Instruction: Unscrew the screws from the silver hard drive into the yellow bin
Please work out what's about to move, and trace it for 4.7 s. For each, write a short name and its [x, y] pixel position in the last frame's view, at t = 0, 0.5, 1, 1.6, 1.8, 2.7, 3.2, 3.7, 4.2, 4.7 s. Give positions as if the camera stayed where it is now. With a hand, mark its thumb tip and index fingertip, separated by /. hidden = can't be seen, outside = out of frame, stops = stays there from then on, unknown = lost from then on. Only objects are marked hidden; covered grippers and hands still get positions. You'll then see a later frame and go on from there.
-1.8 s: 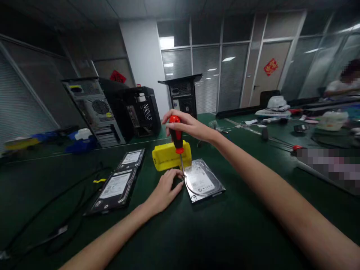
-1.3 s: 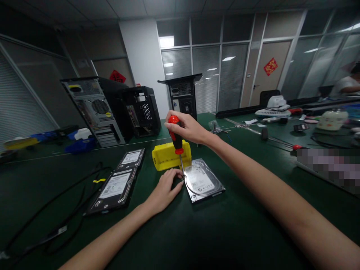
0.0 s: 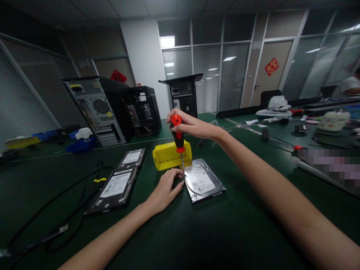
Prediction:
red and black screwdriver: [179, 138] [182, 137] [194, 121] [197, 121] [198, 122] [197, 125] [197, 126] [197, 130] stops
left hand: [183, 182]/[185, 176] [183, 181]/[185, 175] [173, 169]/[170, 158] [176, 165]/[174, 158] [175, 167]/[174, 161] [174, 172]/[177, 171] [175, 173]/[177, 172] [191, 196]/[192, 195] stops
right hand: [172, 129]/[168, 124] [176, 131]/[171, 121] [191, 108]/[188, 99] [194, 111]/[189, 101] [193, 112]/[188, 102] [192, 118]/[188, 108] [191, 120]/[187, 110] stops

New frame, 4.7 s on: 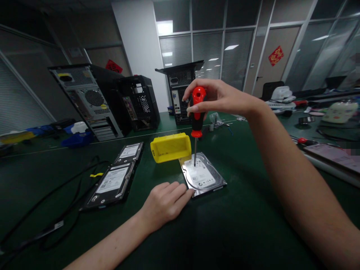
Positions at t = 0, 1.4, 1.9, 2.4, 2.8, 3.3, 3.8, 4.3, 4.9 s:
red and black screwdriver: [197, 120] [191, 137] [188, 140] [189, 138] [188, 140] [190, 142] [187, 143] stops
left hand: [191, 194]/[191, 193] [195, 200]/[192, 188] [199, 198]/[191, 189] stops
right hand: [192, 111]/[184, 100] [186, 130]/[177, 122] [184, 134]/[174, 125] [185, 132]/[176, 123] [183, 135]/[174, 126] [187, 131]/[174, 128] [169, 128]/[179, 129] [172, 115]/[177, 132] [178, 118]/[167, 133]

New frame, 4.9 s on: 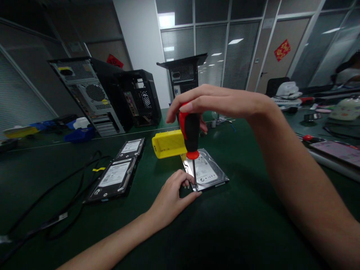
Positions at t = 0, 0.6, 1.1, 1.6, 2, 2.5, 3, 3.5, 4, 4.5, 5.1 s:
right hand: [181, 110]/[169, 125] [181, 108]/[170, 123] [171, 117]/[180, 126] [170, 120]/[166, 120] [178, 110]/[163, 117] [172, 118]/[170, 127] [179, 120]/[168, 121] [170, 110]/[180, 123] [168, 120]/[183, 125] [171, 98]/[187, 118] [166, 108]/[180, 121]

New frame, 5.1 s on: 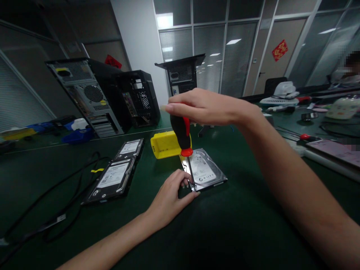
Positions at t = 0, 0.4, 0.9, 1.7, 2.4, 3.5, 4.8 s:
left hand: [196, 192]/[192, 184] [196, 193]/[192, 185] [196, 193]/[192, 185] [196, 192]/[193, 185] [196, 192]/[194, 185] [191, 187]/[190, 171] [194, 192]/[193, 171]
right hand: [163, 108]/[177, 122] [163, 118]/[173, 124] [164, 118]/[180, 124] [164, 114]/[187, 122] [171, 108]/[178, 119] [171, 113]/[178, 117] [174, 115]/[160, 120]

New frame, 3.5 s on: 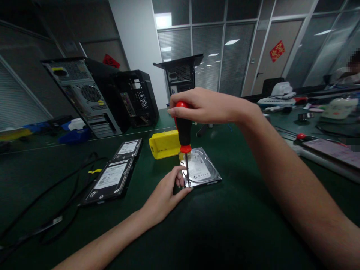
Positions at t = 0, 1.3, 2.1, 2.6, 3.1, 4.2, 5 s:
right hand: [169, 113]/[176, 118] [171, 116]/[158, 121] [170, 117]/[170, 123] [170, 120]/[167, 123] [178, 127]/[166, 115] [176, 117]/[166, 113] [168, 113]/[168, 115]

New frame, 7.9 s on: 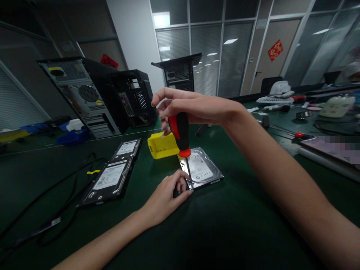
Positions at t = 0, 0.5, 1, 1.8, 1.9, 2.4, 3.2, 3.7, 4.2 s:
right hand: [162, 114]/[154, 106] [170, 114]/[165, 115] [164, 115]/[163, 114] [158, 125]/[157, 118] [159, 126]/[157, 118] [173, 114]/[163, 116] [176, 116]/[165, 119] [169, 120]/[163, 114] [172, 122]/[165, 125]

